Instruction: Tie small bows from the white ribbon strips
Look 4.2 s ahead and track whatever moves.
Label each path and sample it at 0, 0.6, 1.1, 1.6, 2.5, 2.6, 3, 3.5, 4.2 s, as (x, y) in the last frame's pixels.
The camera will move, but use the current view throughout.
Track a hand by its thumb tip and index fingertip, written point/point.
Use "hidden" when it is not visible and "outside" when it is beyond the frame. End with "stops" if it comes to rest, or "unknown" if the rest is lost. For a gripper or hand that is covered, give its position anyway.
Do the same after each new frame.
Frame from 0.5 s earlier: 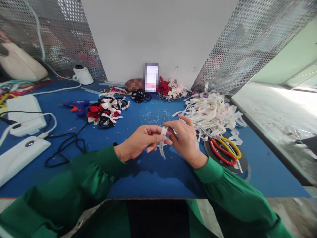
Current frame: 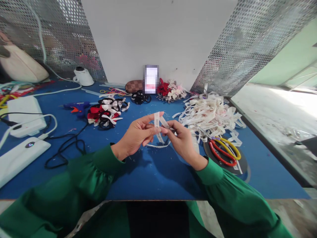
white printed ribbon strip: (160, 126) (157, 120) (153, 122) (159, 132) (162, 139) (164, 138) (161, 135) (162, 136) (152, 122)
left hand: (163, 130)/(163, 113) (157, 120)/(156, 107) (156, 120)/(152, 108) (163, 136)/(165, 122) (166, 144)/(171, 134) (166, 145)/(172, 134) (165, 138)/(170, 125) (165, 138)/(171, 124) (155, 118)/(154, 105)
right hand: (165, 128)/(163, 130) (171, 121)/(170, 125) (168, 133)/(160, 133) (165, 135)/(159, 136) (166, 127)/(168, 129) (169, 124)/(171, 126) (172, 129)/(164, 117) (166, 127)/(163, 130) (162, 135)/(158, 135)

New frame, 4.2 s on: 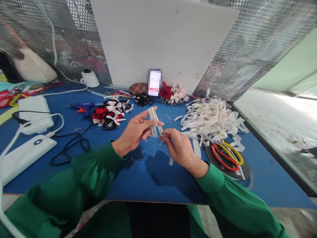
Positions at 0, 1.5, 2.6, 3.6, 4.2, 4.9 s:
white printed ribbon strip: (156, 124) (160, 132) (166, 135) (165, 134) (167, 138) (165, 135)
left hand: (158, 119)/(157, 107) (168, 142)/(173, 134) (168, 143)/(172, 131) (168, 142)/(172, 131) (169, 144)/(173, 131) (168, 140)/(172, 126)
right hand: (164, 137)/(160, 137) (164, 135)/(164, 135) (165, 136)/(162, 130) (165, 134)/(163, 133) (165, 138)/(161, 132) (170, 134)/(164, 128)

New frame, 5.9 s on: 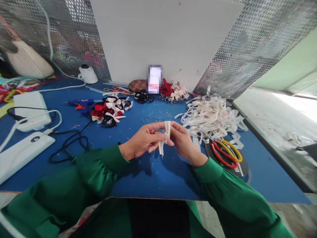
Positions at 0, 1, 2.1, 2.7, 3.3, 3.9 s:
white printed ribbon strip: (166, 134) (163, 125) (161, 130) (166, 135) (163, 132) (164, 136)
left hand: (169, 136)/(174, 123) (164, 128)/(164, 117) (160, 136)/(169, 128) (171, 136)/(173, 123) (168, 131)/(169, 118) (168, 132)/(172, 122)
right hand: (167, 126)/(166, 129) (171, 127)/(172, 133) (163, 137)/(160, 135) (164, 133)/(163, 129) (164, 132)/(170, 135) (164, 136)/(164, 144)

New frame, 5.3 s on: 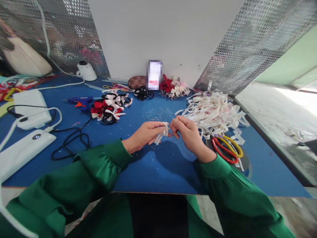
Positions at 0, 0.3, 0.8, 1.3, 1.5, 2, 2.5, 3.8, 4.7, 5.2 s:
white printed ribbon strip: (163, 132) (162, 134) (167, 130) (165, 128) (166, 127) (166, 127) (165, 128) (164, 121) (162, 122) (164, 125)
left hand: (169, 128)/(172, 129) (161, 116)/(166, 130) (164, 118)/(171, 129) (165, 124)/(165, 131) (165, 124)/(164, 130) (165, 124)/(164, 131) (167, 126)/(163, 132) (163, 124)/(159, 127) (162, 124)/(159, 126) (165, 127)/(161, 130)
right hand: (172, 120)/(175, 131) (167, 138)/(159, 129) (166, 125)/(170, 130) (170, 122)/(174, 129) (171, 123)/(176, 129) (171, 122)/(175, 128) (168, 123)/(173, 130) (167, 124)/(168, 118) (168, 126)/(166, 128) (167, 126)/(167, 128)

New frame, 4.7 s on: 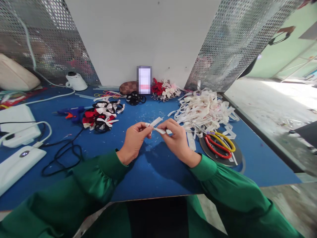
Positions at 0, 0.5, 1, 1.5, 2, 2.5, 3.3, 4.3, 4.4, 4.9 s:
left hand: (154, 127)/(151, 130) (157, 130)/(154, 134) (157, 131)/(155, 134) (156, 131)/(155, 134) (157, 130)/(155, 134) (157, 131)/(156, 135) (156, 135)/(156, 134) stops

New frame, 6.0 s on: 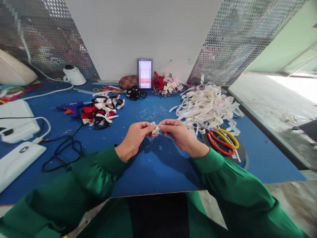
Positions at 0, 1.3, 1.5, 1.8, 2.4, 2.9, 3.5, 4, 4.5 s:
white printed ribbon strip: (156, 129) (158, 128) (157, 127) (157, 126) (157, 126) (157, 126) (153, 123) (153, 122) (157, 127)
left hand: (158, 126)/(156, 131) (161, 130)/(157, 129) (161, 132)/(156, 128) (160, 130)/(151, 129) (159, 124)/(157, 131) (157, 124)/(155, 129) (150, 120)/(147, 123) (152, 116)/(149, 122) (160, 126)/(159, 130)
right hand: (159, 127)/(159, 129) (160, 123)/(160, 127) (158, 124)/(159, 128) (159, 123)/(161, 128) (158, 124)/(159, 128) (159, 123)/(160, 127) (161, 123)/(159, 123) stops

